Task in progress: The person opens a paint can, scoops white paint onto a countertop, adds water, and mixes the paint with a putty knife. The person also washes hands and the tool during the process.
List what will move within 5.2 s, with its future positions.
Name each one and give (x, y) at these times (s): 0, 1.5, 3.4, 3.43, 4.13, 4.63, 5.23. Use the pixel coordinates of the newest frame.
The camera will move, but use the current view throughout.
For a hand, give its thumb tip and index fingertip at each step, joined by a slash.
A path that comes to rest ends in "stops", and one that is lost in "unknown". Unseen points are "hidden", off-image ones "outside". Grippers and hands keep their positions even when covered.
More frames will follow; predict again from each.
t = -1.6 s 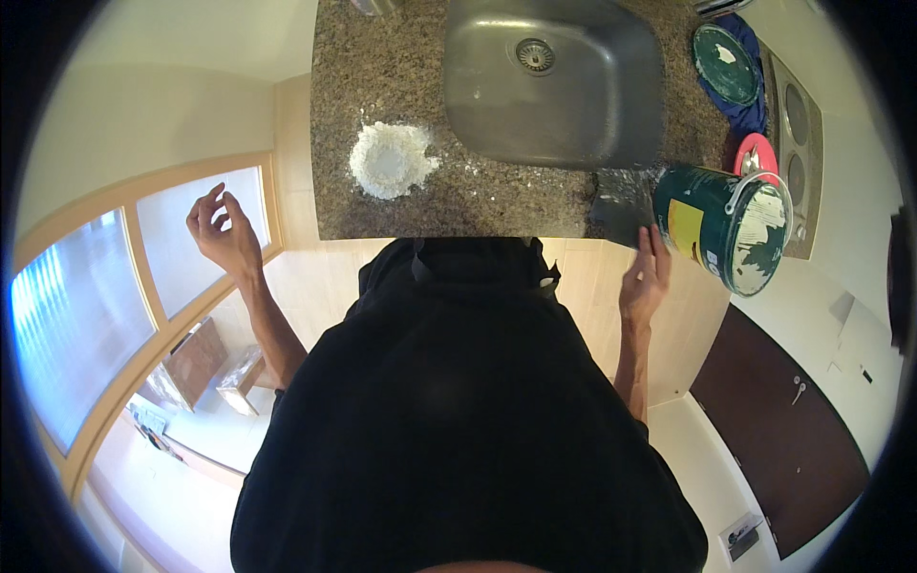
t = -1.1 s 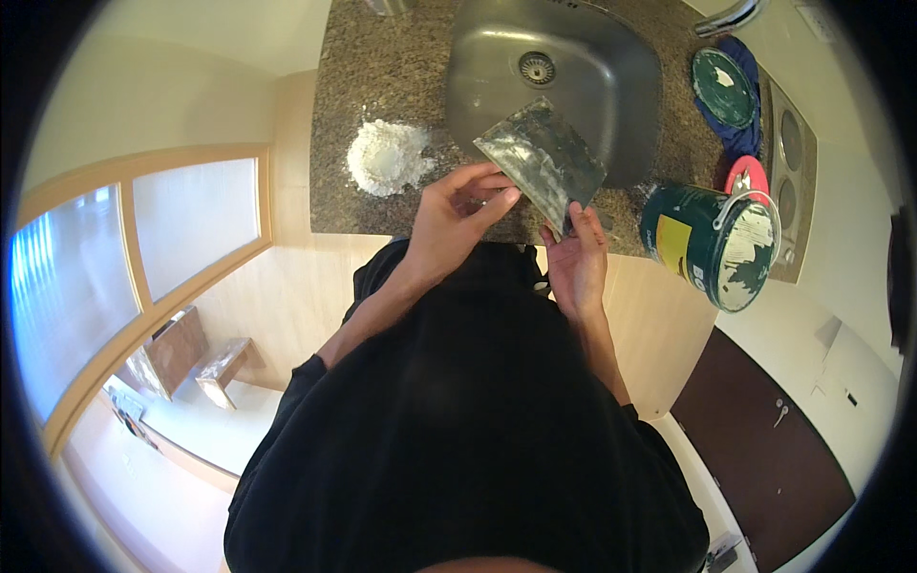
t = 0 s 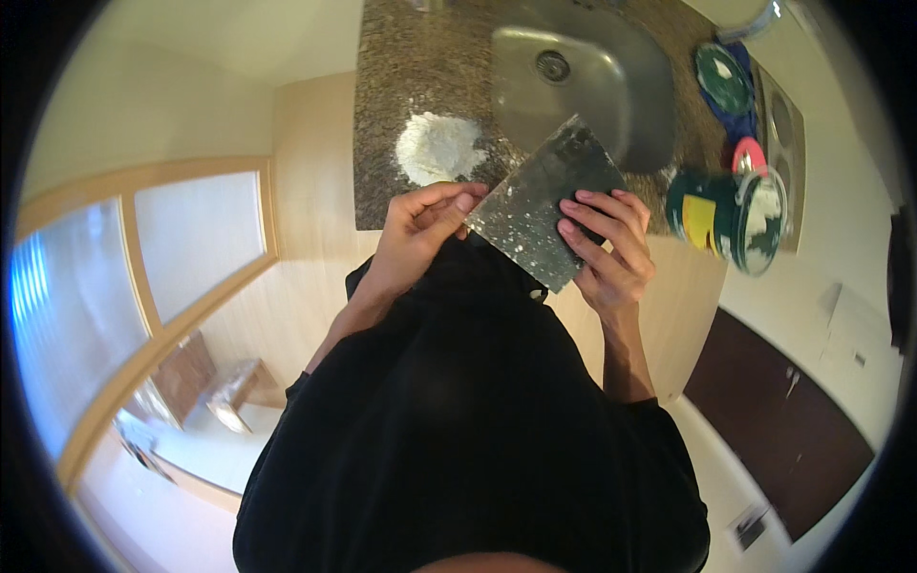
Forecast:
wide metal scraper blade: (547, 203) (582, 218) (612, 218) stops
narrow putty knife: hidden (658, 231) (470, 137) (468, 138) (476, 143) (471, 168) (378, 178)
left hand: (465, 201)/(481, 190) (565, 238)/(562, 223) (349, 284)/(348, 281) (349, 284)/(348, 280) (348, 276)/(348, 272) (345, 276)/(345, 272) (350, 282)/(350, 277)
right hand: (576, 235)/(559, 221) (659, 237)/(656, 228) (478, 130)/(486, 118) (477, 133)/(484, 120) (489, 147)/(500, 141) (481, 172)/(492, 173) (376, 209)/(373, 203)

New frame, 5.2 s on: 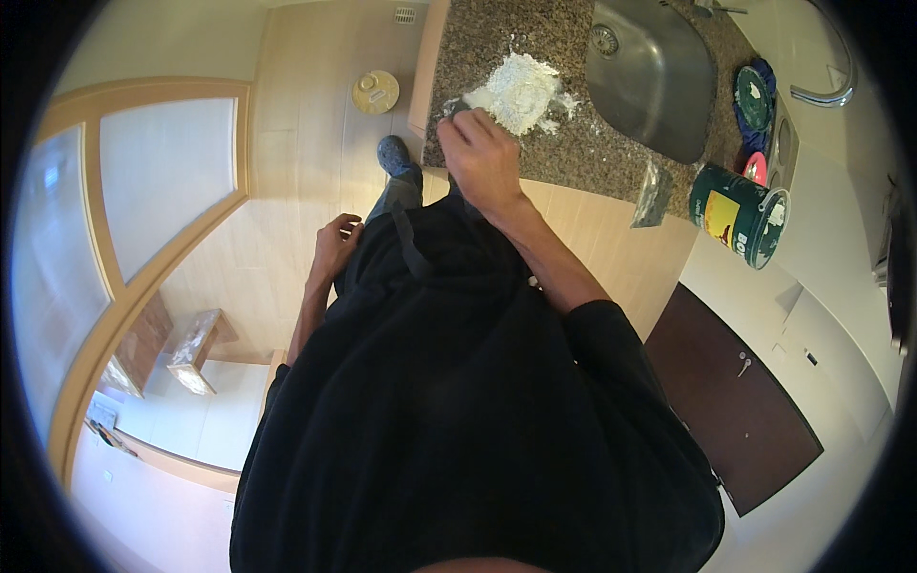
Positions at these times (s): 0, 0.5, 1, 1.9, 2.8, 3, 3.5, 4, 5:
narrow putty knife: (457, 110) (551, 152) (540, 107) (454, 66) (523, 58) (502, 48) (546, 37) (563, 27) (525, 96)
left hand: (360, 225)/(358, 220) (361, 224)/(359, 218) (360, 227)/(357, 220) (378, 263)/(374, 258) (450, 275)/(444, 270) (449, 272)/(441, 265) (553, 103)/(518, 70) (532, 134)/(513, 125) (457, 324)/(452, 325)
right hand: (446, 144)/(446, 137) (536, 149)/(538, 140) (552, 132)/(549, 123) (445, 48)/(436, 48) (531, 38)/(515, 36) (506, 21)/(498, 23) (553, 3)/(545, 3) outside (558, 84)/(538, 89)

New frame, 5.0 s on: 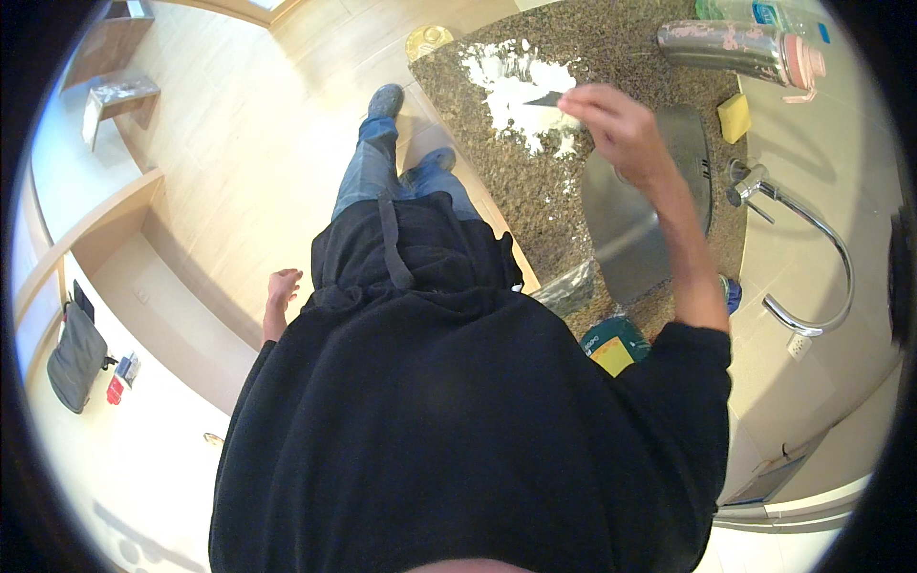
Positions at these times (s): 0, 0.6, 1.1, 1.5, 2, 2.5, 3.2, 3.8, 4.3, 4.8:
narrow putty knife: (546, 100) (487, 30) (546, 94) (553, 118) (556, 153) (574, 141) (593, 103) (538, 120) (541, 131) (528, 105)
left hand: (301, 272)/(297, 271) (295, 259)/(290, 255) (309, 261)/(305, 258) (297, 222)/(292, 216) (273, 155)/(271, 148) (266, 41)/(269, 35) (251, 119)/(251, 113) (255, 165)/(252, 159) (262, 117)/(263, 110) (257, 121)/(258, 115)
right hand: (580, 118)/(562, 104) (484, 15)/(474, 12) (574, 100)/(557, 88) (582, 151)/(570, 132) (576, 156)/(575, 155) (589, 158)/(595, 154) (613, 109)/(617, 101) (552, 157)/(547, 135) (559, 138)/(557, 136) (545, 119)/(550, 117)

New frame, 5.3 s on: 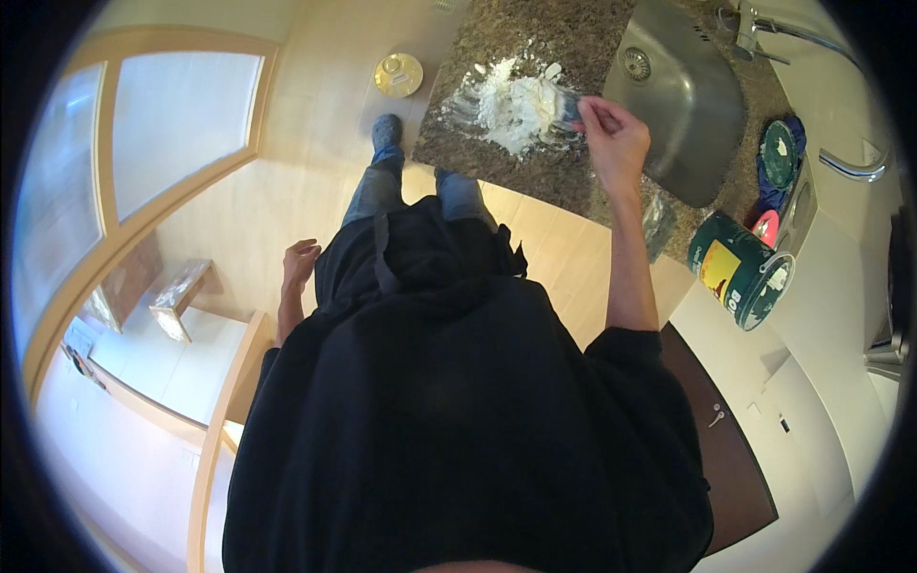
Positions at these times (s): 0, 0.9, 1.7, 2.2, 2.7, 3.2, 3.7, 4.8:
narrow putty knife: (566, 109) (581, 79) (575, 141) (529, 130) (551, 63) (519, 93) (583, 79) (537, 114)
left hand: (319, 248)/(314, 240) (318, 247)/(315, 240) (320, 232)/(317, 226) (313, 228)/(310, 221) (312, 231)/(308, 224) (348, 282)/(345, 280) (314, 226)/(310, 219) (319, 249)/(315, 243)
right hand: (586, 107)/(585, 103) (596, 75)/(597, 68) (594, 160)/(597, 149) (538, 141)/(540, 127) (567, 57)/(560, 48) (540, 108)/(523, 102) (601, 73)/(593, 62) (549, 112)/(549, 101)

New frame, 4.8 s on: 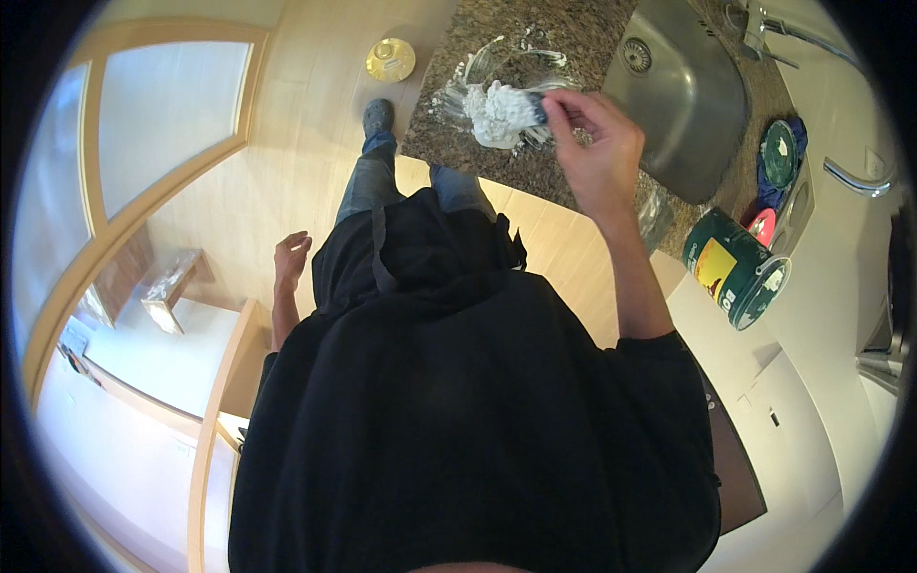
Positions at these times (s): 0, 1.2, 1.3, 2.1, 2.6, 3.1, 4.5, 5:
narrow putty knife: (533, 107) (497, 112) (508, 128) (521, 119) (545, 111) (556, 145) (448, 104) (468, 111)
left hand: (309, 239)/(305, 233) (264, 149)/(264, 141) (264, 150)/(265, 144) (266, 155)/(267, 147) (269, 171)/(269, 163) (277, 182)/(276, 174) (446, 123)/(436, 120) (468, 128)/(452, 129)
right hand: (546, 105)/(546, 94) (518, 122)/(520, 121) (521, 127)/(521, 126) (540, 117)/(542, 113) (563, 111)/(562, 107) (577, 154)/(581, 150) (719, 133)/(712, 117) (718, 241)/(733, 228)

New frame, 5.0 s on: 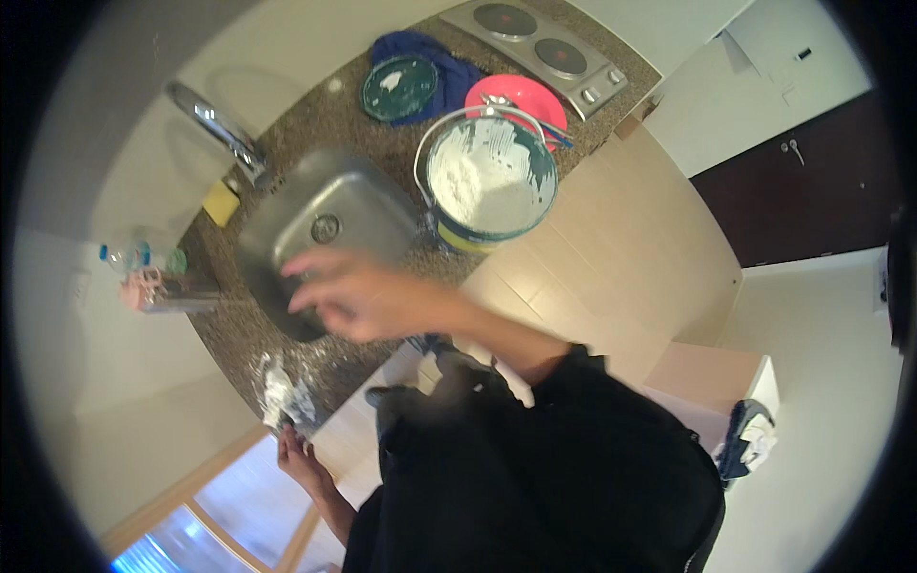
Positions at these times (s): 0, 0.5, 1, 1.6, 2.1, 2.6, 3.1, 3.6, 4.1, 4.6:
narrow putty knife: (279, 418) (296, 428) (304, 431) (297, 430) (292, 431) (293, 434) (295, 432) (295, 429) (291, 426) (288, 434)
small white-coated scoop: hidden (487, 200) (505, 181) (527, 157) (312, 314) (276, 381) (276, 366) (279, 375) (492, 117) hidden
left hand: (284, 426)/(290, 428) (304, 437)/(312, 439) (316, 438)/(322, 436) (308, 437)/(315, 437) (305, 439)/(311, 438) (305, 443)/(311, 440) (305, 442)/(311, 438) (307, 440)/(313, 435) (303, 435)/(308, 433) (299, 442)/(305, 441)
right hand: (339, 312)/(319, 302) (497, 201)/(484, 192) (505, 189)/(493, 185) (526, 164)/(525, 152) (313, 319)/(312, 307) (279, 392)/(270, 378) (277, 367)/(270, 367) (280, 378)/(270, 375) (474, 139)/(468, 110) (524, 125)/(527, 131)

